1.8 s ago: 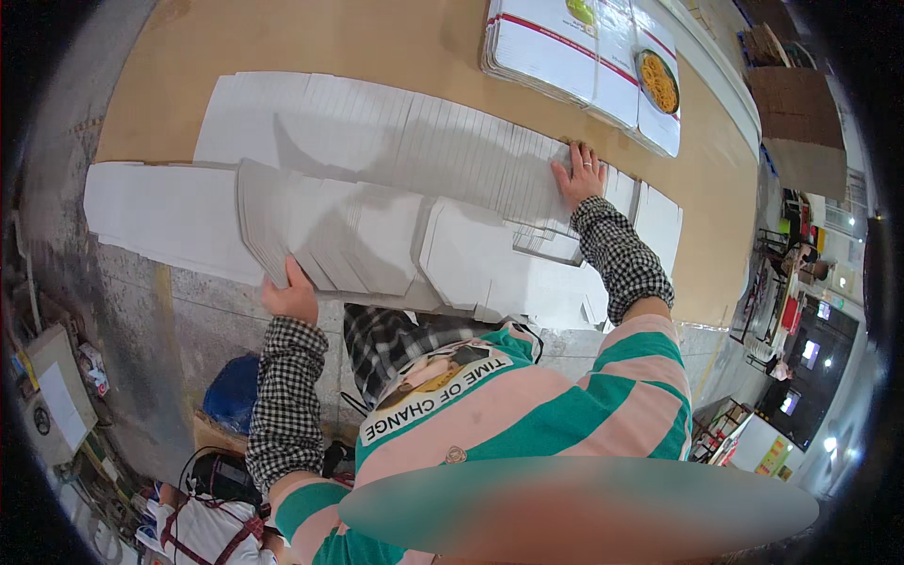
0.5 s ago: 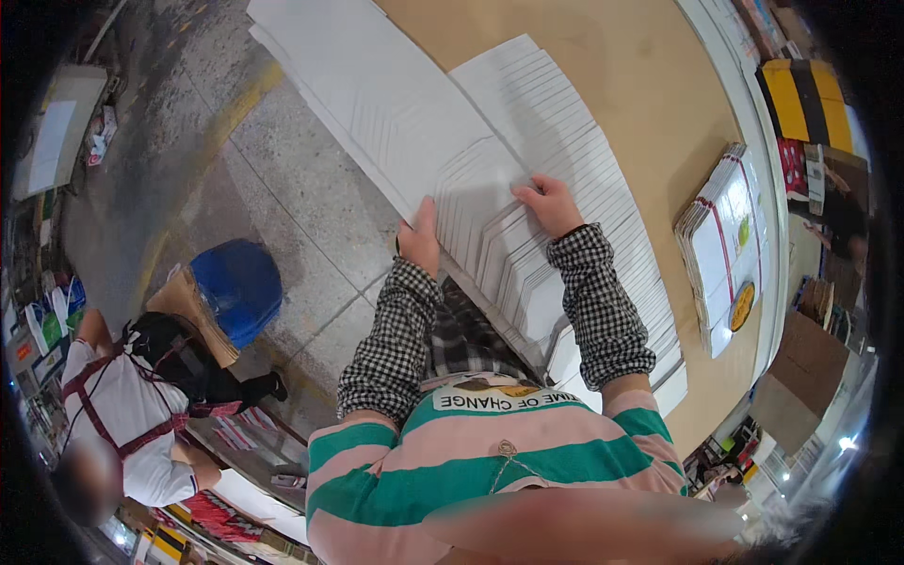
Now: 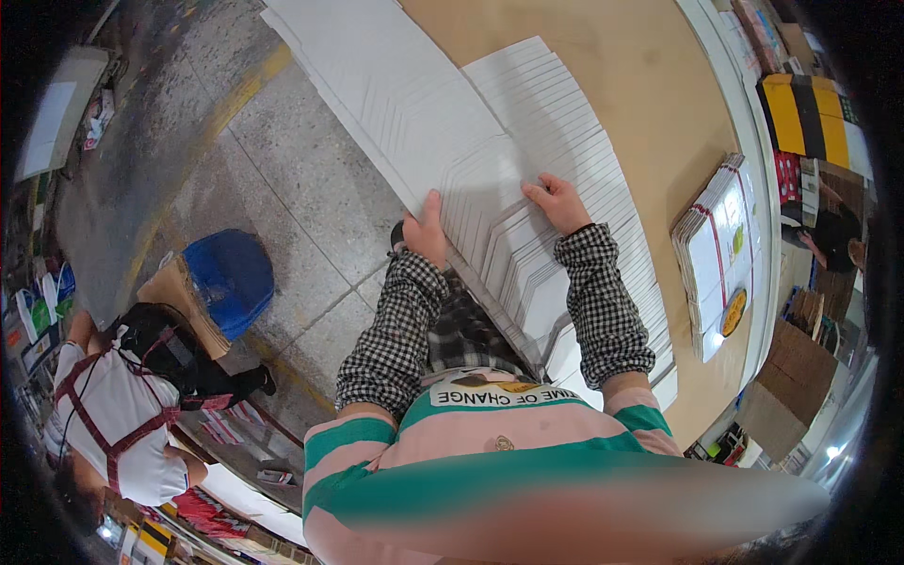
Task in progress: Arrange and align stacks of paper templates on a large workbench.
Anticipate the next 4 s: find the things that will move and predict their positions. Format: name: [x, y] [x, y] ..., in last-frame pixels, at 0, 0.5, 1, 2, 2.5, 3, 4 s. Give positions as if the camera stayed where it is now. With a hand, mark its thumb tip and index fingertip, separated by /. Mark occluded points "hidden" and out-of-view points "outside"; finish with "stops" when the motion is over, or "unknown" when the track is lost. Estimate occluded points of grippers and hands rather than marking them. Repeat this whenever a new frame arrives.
fanned stack of white paper templates: [449, 172] [453, 165] [452, 167] [455, 170] [457, 166] [459, 168] [465, 184]
left hand: [431, 193]/[425, 189] [435, 184]/[416, 182] [434, 184]/[419, 182] [451, 185]/[413, 177] [447, 184]/[408, 179] [451, 194]/[407, 189] [450, 202]/[420, 198]
right hand: [526, 185]/[539, 196] [524, 184]/[541, 194] [526, 188]/[541, 195] [531, 195]/[547, 210] [529, 194]/[539, 203] [533, 196]/[545, 209] [538, 203]/[546, 211]

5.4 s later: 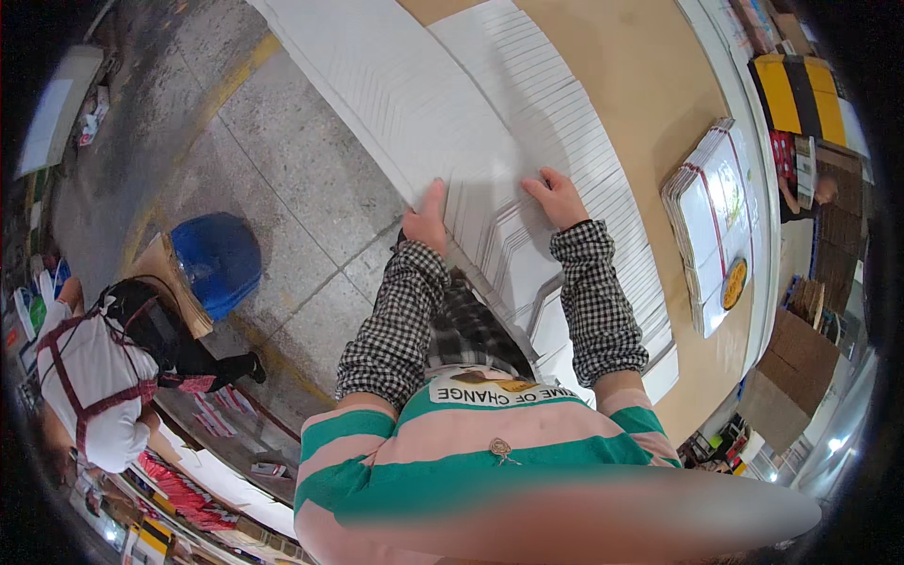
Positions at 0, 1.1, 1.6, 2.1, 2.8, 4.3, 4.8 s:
left hand: [437, 182]/[427, 180] [436, 179]/[414, 176] [437, 181]/[422, 175] [439, 181]/[423, 176] [439, 181]/[400, 183] [440, 179]/[394, 186] [452, 182]/[403, 181]
right hand: [526, 182]/[537, 188] [525, 182]/[539, 191] [522, 181]/[539, 192] [526, 185]/[539, 195] [525, 188]/[529, 192] [524, 194]/[535, 196] [624, 214]/[620, 216]

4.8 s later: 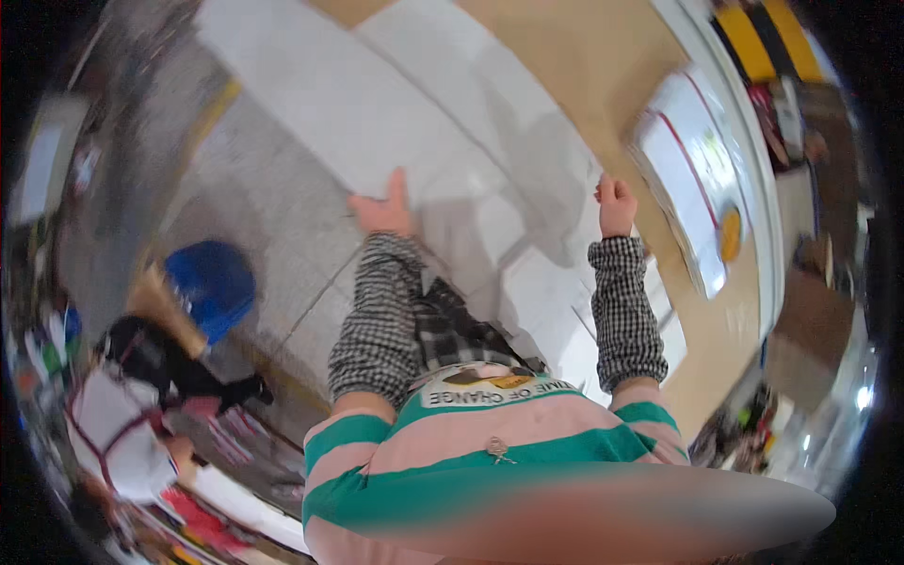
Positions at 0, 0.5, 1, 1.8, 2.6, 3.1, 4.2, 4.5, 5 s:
fanned stack of white paper templates: [403, 158] [426, 192] [422, 186] [406, 174] [406, 149] stops
left hand: [402, 173]/[358, 182] [380, 166]/[341, 184] [372, 165]/[341, 186] [381, 172]/[347, 187] [411, 177]/[354, 182] [409, 180]/[353, 185] [409, 180]/[351, 189] [417, 199]/[366, 202] [419, 200]/[368, 200]
right hand: [588, 176]/[586, 179] [630, 252]/[641, 247] [630, 244]/[638, 245] [617, 214]/[627, 212] [494, 180]/[512, 186] [502, 177]/[511, 186] [498, 183]/[515, 189] [511, 201]/[528, 211] [497, 180]/[516, 189]

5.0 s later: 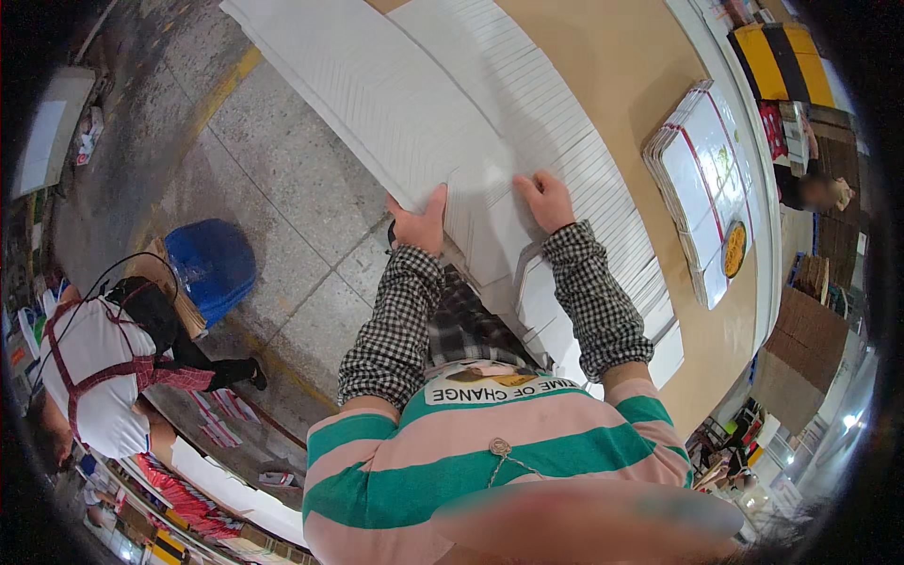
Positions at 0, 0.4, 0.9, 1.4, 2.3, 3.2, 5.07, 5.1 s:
fanned stack of white paper templates: [431, 144] [429, 141] [432, 145] [438, 145] [441, 154] [448, 157] [464, 175] [464, 176]
left hand: [440, 191]/[387, 187] [440, 191]/[397, 189] [438, 187]/[396, 184] [437, 186]/[391, 182] [441, 194]/[415, 193] [456, 200]/[403, 198] [464, 214]/[417, 215] [462, 214]/[417, 217]
right hand: [518, 179]/[536, 190] [513, 181]/[531, 192] [532, 197]/[546, 208] [525, 195]/[538, 206] [527, 197]/[536, 204] [533, 210]/[550, 216] [552, 228]/[561, 235] [550, 226]/[559, 233]

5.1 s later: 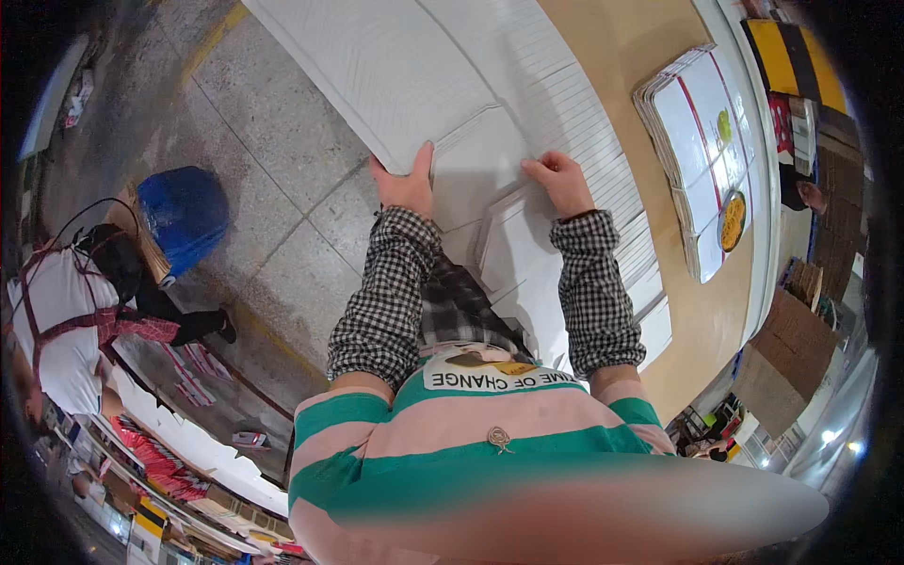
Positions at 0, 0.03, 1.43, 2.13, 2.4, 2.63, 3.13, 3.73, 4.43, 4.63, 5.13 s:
fanned stack of white paper templates: [431, 106] [431, 107] [442, 118] stops
left hand: [428, 147]/[381, 150] [426, 146]/[380, 152] [436, 147]/[369, 142] [439, 150]/[367, 144] [440, 163]/[369, 157] [446, 159]/[381, 154] [447, 160]/[378, 152] [443, 168]/[390, 152] [443, 175]/[387, 158] stops
right hand: [527, 167]/[537, 176] [525, 165]/[535, 174] [529, 173]/[543, 181] [533, 174]/[539, 183] [535, 177]/[547, 188] [540, 179]/[548, 191] [532, 179]/[539, 187] [534, 184]/[540, 191] [543, 195]/[554, 209] [546, 197]/[555, 211] [532, 192]/[537, 200]

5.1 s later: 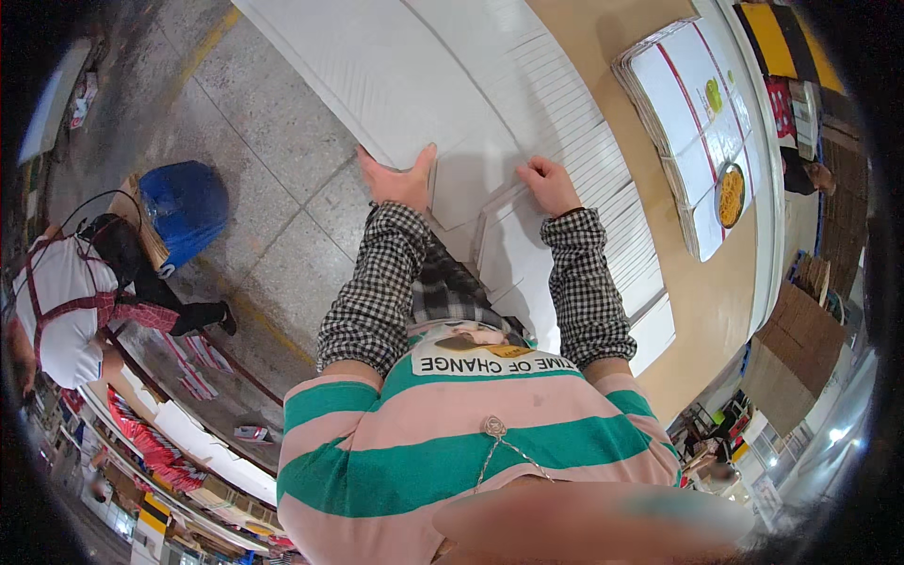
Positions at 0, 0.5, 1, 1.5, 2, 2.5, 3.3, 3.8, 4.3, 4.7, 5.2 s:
fanned stack of white paper templates: [424, 102] [418, 107] [405, 100] [432, 130] [478, 186] [483, 196] [477, 187] [471, 185] [462, 179] stops
left hand: [424, 153]/[365, 143] [445, 166]/[398, 144] [450, 173]/[409, 156] [476, 259]/[476, 241] [468, 227]/[455, 218] [471, 232]/[452, 212] [464, 226]/[450, 215] [464, 225]/[450, 205] [446, 199]/[438, 195] [439, 198]/[440, 195] [433, 193]/[427, 187]
right hand: [520, 169]/[526, 177] [544, 178]/[550, 194] [516, 135]/[523, 153] [555, 144]/[534, 159] [632, 267]/[656, 258] [634, 274]/[658, 269] [629, 276]/[652, 268] [632, 275]/[655, 271] [635, 274]/[659, 267] [634, 279]/[657, 272] [630, 264]/[652, 254]

